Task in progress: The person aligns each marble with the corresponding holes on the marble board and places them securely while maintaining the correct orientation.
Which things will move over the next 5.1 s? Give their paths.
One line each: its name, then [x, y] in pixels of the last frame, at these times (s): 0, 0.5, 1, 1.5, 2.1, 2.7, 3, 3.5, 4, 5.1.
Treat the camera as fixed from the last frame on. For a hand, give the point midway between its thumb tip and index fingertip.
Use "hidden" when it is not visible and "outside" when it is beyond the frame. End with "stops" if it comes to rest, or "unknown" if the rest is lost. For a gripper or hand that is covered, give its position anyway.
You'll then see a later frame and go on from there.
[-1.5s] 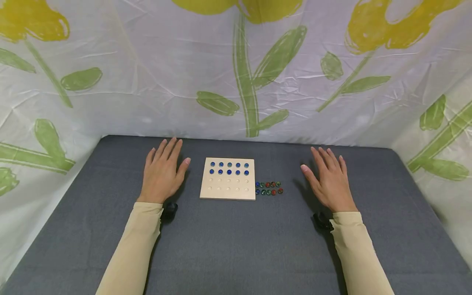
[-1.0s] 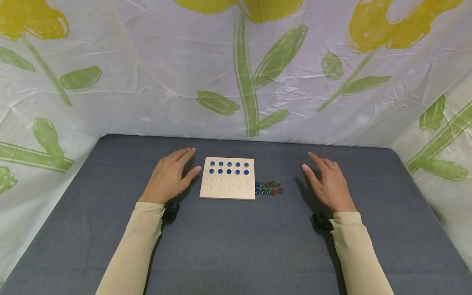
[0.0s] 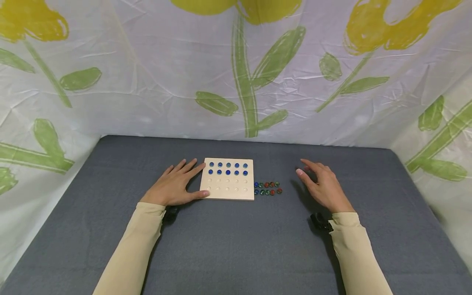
red glass marble: [280, 191] [280, 191] [280, 191] [280, 191] [280, 191] [280, 191] [279, 191] [280, 190] [281, 187] [229, 178]
right hand: [295, 165] [286, 177] [281, 185] [276, 190] [275, 192] [275, 193] [274, 192] [275, 192] [276, 189] [224, 180]

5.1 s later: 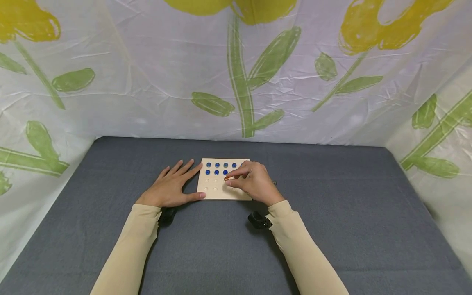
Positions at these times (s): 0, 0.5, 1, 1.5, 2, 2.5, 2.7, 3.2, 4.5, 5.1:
red glass marble: [226, 179] [211, 177] [208, 178] stops
right hand: [222, 180] [206, 177] [203, 179] [202, 180] [209, 179] [234, 178] [243, 177] [261, 176] [270, 183] [270, 184]

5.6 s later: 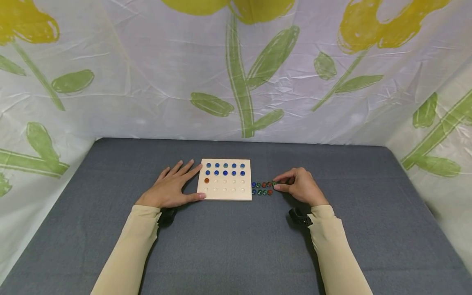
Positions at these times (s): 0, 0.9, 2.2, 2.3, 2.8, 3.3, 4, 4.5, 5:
green glass marble: [274, 184] [275, 178] [266, 176] [265, 176] [257, 177] [247, 178] [225, 179] [217, 180] [216, 180]
right hand: [270, 184] [270, 179] [261, 177] [260, 177] [253, 180] [241, 180] [220, 180] [212, 179] [211, 179]

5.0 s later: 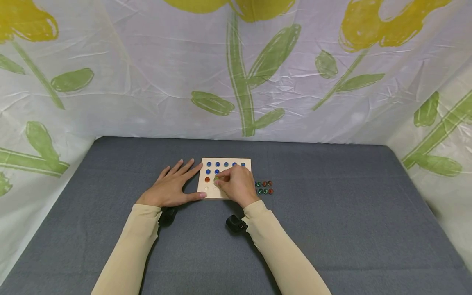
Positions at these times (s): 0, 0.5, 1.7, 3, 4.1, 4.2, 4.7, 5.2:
right hand: [211, 178] [212, 178] [245, 176] [267, 178] [265, 182] stops

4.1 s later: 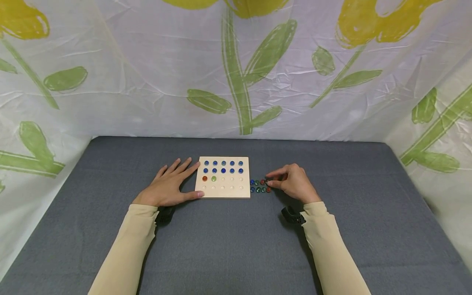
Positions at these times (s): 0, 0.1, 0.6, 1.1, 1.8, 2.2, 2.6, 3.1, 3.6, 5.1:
dark red swirled marble: [267, 181] [267, 181] [267, 181] [268, 181] [268, 179] [268, 177] [266, 176] [261, 176] [247, 174] [225, 175]
right hand: [263, 180] [263, 181] [263, 181] [263, 181] [263, 180] [263, 178] [261, 178] [255, 178] [242, 177] [221, 176]

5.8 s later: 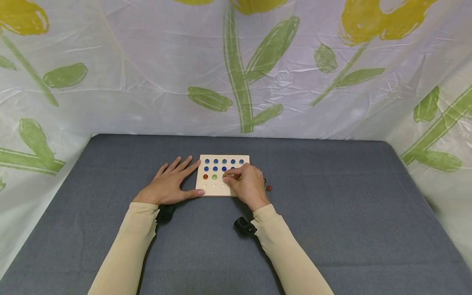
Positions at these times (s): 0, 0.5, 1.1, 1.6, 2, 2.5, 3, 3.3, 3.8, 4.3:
right hand: [220, 176] [219, 177] [220, 176] [228, 169] [234, 166] [240, 168] [252, 174] [259, 177] [264, 183] [265, 187]

